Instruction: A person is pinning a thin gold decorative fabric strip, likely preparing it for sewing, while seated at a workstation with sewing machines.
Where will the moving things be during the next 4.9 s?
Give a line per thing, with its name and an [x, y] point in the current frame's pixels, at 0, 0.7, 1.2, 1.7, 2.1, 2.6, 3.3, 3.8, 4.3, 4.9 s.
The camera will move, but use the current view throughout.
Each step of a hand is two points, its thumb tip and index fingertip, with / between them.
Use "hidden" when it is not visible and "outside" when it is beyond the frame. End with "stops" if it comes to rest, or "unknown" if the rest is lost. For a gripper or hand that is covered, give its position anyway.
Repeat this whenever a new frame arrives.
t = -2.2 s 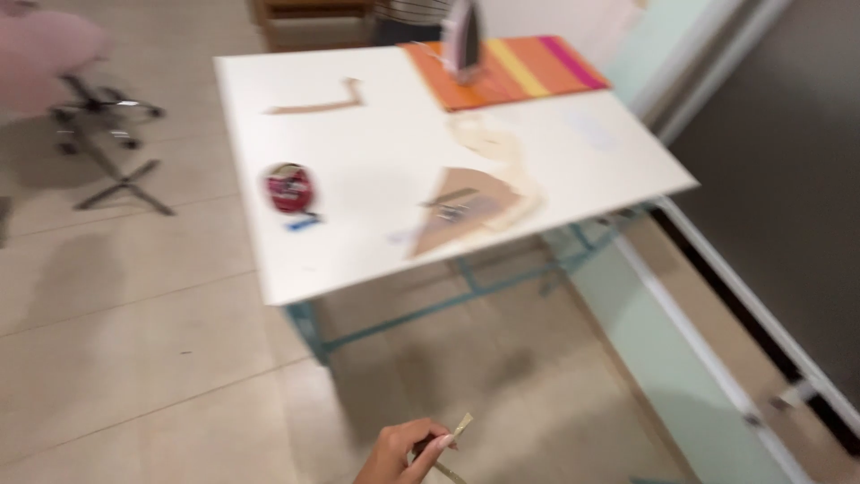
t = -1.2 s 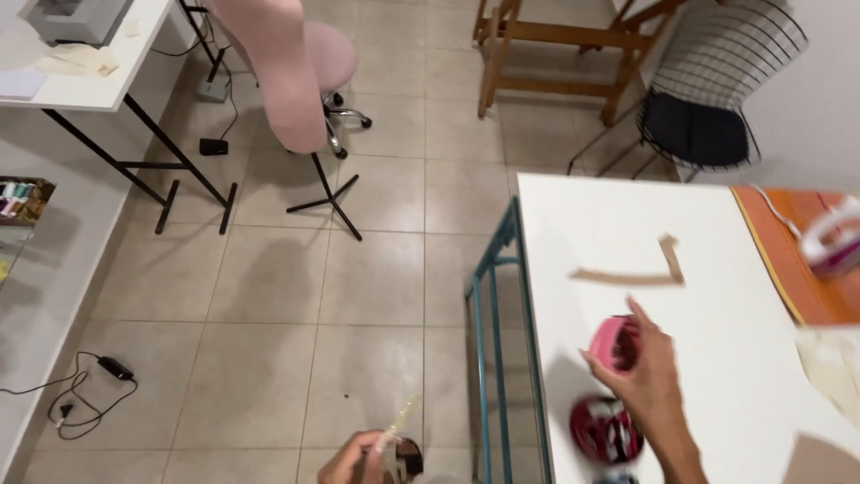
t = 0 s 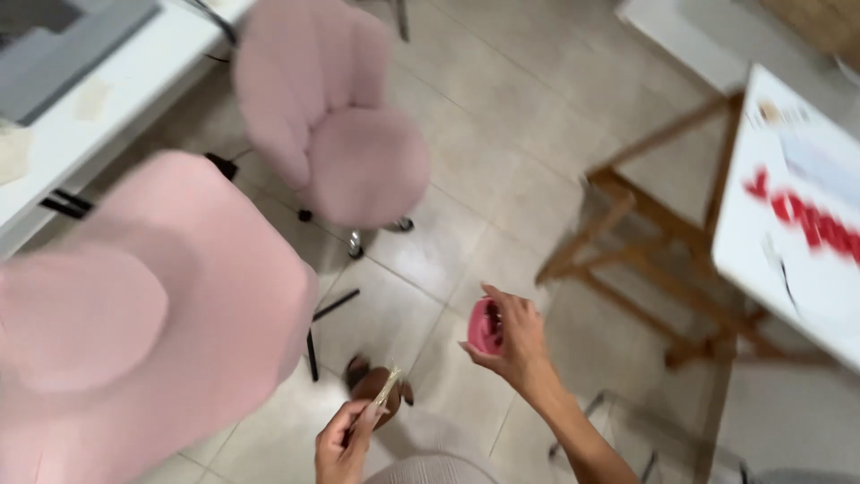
thin gold fabric strip: [384, 391] [377, 236] [325, 207] [309, 198] [315, 186] [291, 149] [286, 77] [293, 61] [287, 67] [285, 67]
pink heart-shaped pin dish: [486, 327] [271, 112] [163, 63] [153, 49] stops
pink padded swivel chair: [336, 121] [336, 121] [336, 121] [336, 121] [319, 61] [334, 48] [375, 20] stops
left hand: [372, 407]/[385, 417] [378, 233]/[386, 242] [322, 194]/[336, 201] [314, 202]/[322, 198] [324, 189]/[328, 188] [296, 154]/[299, 153] [287, 86]/[298, 88] [292, 68]/[294, 66] [285, 76]/[293, 80] [283, 77]/[292, 79]
right hand: [463, 352]/[483, 291] [272, 135]/[249, 84] [159, 83]/[142, 37] [160, 58]/[129, 22] [242, 85]/[242, 83] [250, 58]/[247, 62] [286, 43]/[262, 43] [289, 54]/[280, 50] [290, 62]/[281, 62] [286, 61]/[277, 63]

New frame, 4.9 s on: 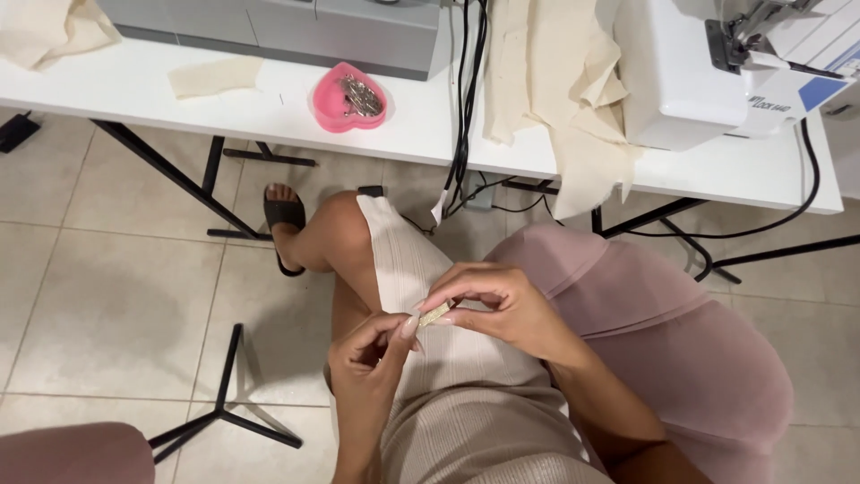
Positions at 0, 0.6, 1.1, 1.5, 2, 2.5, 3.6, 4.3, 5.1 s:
thin gold fabric strip: [430, 316] [393, 216] [518, 300] [550, 315] [449, 236] [401, 190] [406, 190] [409, 188] [398, 193]
left hand: [413, 321]/[423, 334] [376, 222]/[380, 231] [501, 308]/[501, 303] [534, 327]/[537, 306] [457, 243]/[451, 226] [418, 190]/[413, 185] [416, 194]/[416, 188] [411, 192]/[420, 196] [411, 194]/[411, 187]
right hand: [437, 319]/[423, 305] [394, 214]/[384, 202] [526, 300]/[524, 284] [560, 316]/[560, 301] [474, 230]/[468, 214] [423, 176]/[416, 170] [431, 170]/[426, 169] [429, 168]/[423, 173] [422, 175]/[415, 173]

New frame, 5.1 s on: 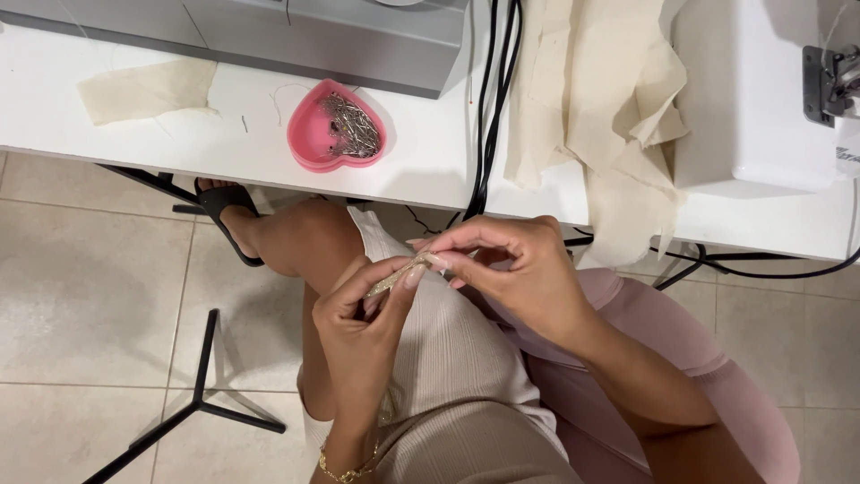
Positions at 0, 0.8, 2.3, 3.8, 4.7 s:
thin gold fabric strip: [402, 274] [381, 251] [367, 239] [387, 250] [380, 256]
metal straight pin: hidden hidden [384, 156] [397, 238] [398, 234]
left hand: [417, 270]/[417, 258] [393, 248]/[395, 243] [379, 236]/[381, 233] [393, 258]/[400, 249] [396, 254]/[397, 249]
right hand: [434, 259]/[425, 253] [398, 132]/[390, 115] [392, 152]/[392, 158] [408, 239]/[419, 226] [409, 240]/[420, 223]

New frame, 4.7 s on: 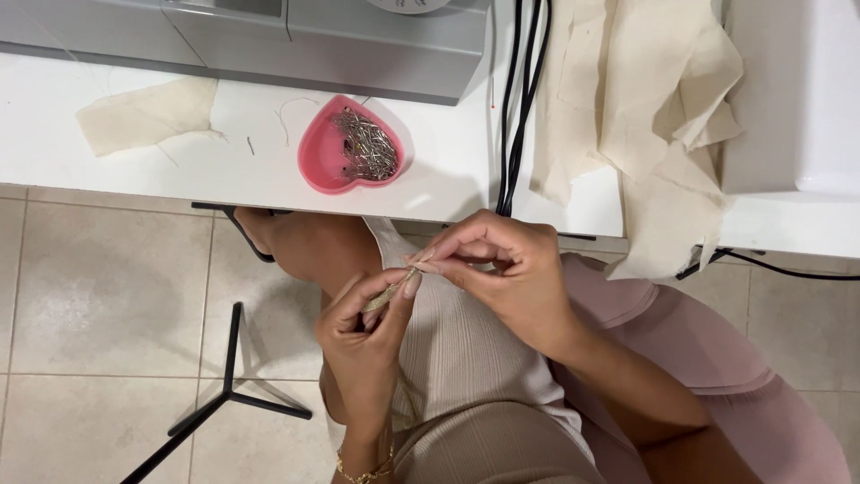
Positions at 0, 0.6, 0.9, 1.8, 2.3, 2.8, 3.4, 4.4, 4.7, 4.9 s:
thin gold fabric strip: [395, 286] [388, 295] [386, 294] [396, 291] [407, 290] [416, 293] [422, 297] [420, 304] [432, 298] [433, 292]
metal straight pin: [414, 266] [408, 272] [406, 272] [418, 271] [428, 273] [434, 277] [435, 284] [440, 284] [444, 274] [447, 268]
left hand: [413, 279]/[413, 275] [412, 279]/[410, 273] [409, 276]/[406, 272] [418, 283]/[418, 277] [424, 288]/[426, 279] [423, 294]/[425, 282] [423, 297]/[426, 286] [433, 302]/[435, 287] [426, 318]/[435, 290] [415, 307]/[429, 305]
right hand: [426, 271]/[437, 254] [419, 275]/[420, 267] [417, 274]/[416, 268] [432, 270]/[435, 255] [435, 264]/[434, 261] [437, 264]/[437, 264] [435, 271]/[444, 271] [446, 291]/[421, 260] [449, 279]/[447, 275] [455, 264]/[460, 268]

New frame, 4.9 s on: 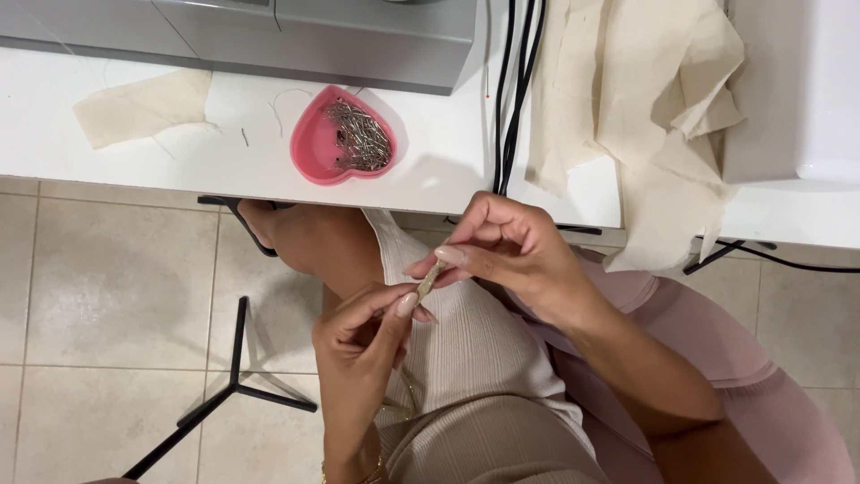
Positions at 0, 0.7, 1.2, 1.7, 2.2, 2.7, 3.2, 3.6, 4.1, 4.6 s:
thin gold fabric strip: [427, 281] [437, 284] [433, 282] [449, 264] [441, 233] [440, 224] [428, 224] [431, 237] [444, 264] [446, 271]
metal straight pin: [442, 258] [451, 237] [448, 236] [448, 241] hidden hidden hidden [435, 208] [442, 232] [444, 240]
metal straight pin: hidden hidden hidden hidden hidden [359, 138] [420, 180] [440, 238] [450, 270] [453, 281]
left hand: [410, 297]/[425, 295] [434, 314]/[439, 299] [426, 310]/[434, 300] [447, 284]/[453, 282] [433, 246]/[444, 244] [436, 247]/[439, 242] [426, 241]/[429, 234] [427, 258]/[435, 251] [438, 292]/[445, 287] [439, 298]/[444, 294]
right hand: [448, 252]/[454, 257] [440, 261]/[451, 210] [434, 261]/[450, 215] [386, 158]/[389, 145] [365, 166]/[358, 153] [369, 137]/[366, 123] [436, 183]/[436, 163] [452, 240]/[446, 189] [474, 276]/[456, 253] [468, 274]/[473, 274]

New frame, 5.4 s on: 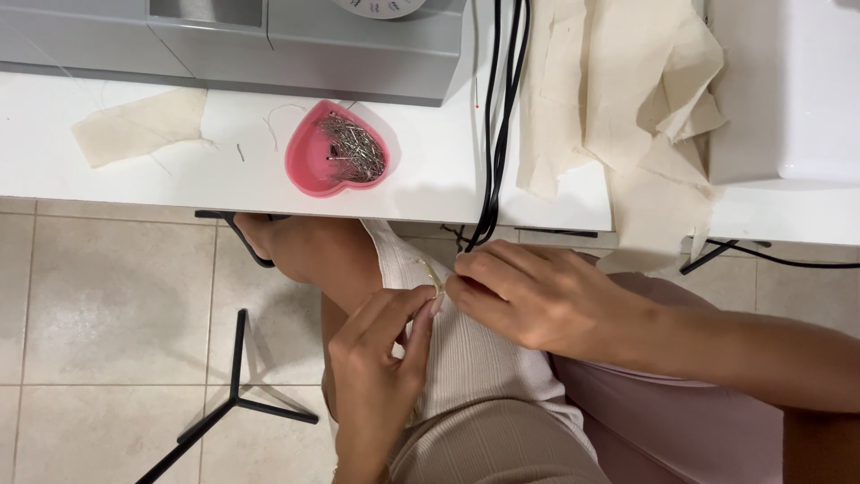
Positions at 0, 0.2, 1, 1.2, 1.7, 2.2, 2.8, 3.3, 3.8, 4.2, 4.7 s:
thin gold fabric strip: [435, 282] [428, 278] [426, 271] [443, 260] [451, 260] [443, 273] [442, 298] [435, 297] [434, 285] [419, 289] [445, 300]
metal straight pin: [442, 289] [438, 286] hidden hidden hidden hidden hidden hidden [435, 283] [427, 295] [445, 309]
left hand: [431, 304]/[438, 295] [422, 298]/[428, 288] [423, 306]/[431, 297] [426, 306]/[436, 292] [426, 298]/[435, 285] [427, 315]/[444, 302] [440, 316]/[451, 310] [431, 312]/[440, 304] [431, 301]/[438, 294] [411, 309]/[422, 299] [431, 321]/[444, 317]
right hand: [469, 266]/[464, 280] [474, 261]/[461, 275] [487, 263]/[438, 285] [478, 266]/[443, 275] [476, 276]/[451, 274] [457, 279]/[465, 288] [450, 281]/[471, 300] [441, 282]/[461, 298] [438, 282]/[461, 288] [489, 215]/[459, 221] [445, 293]/[427, 286]

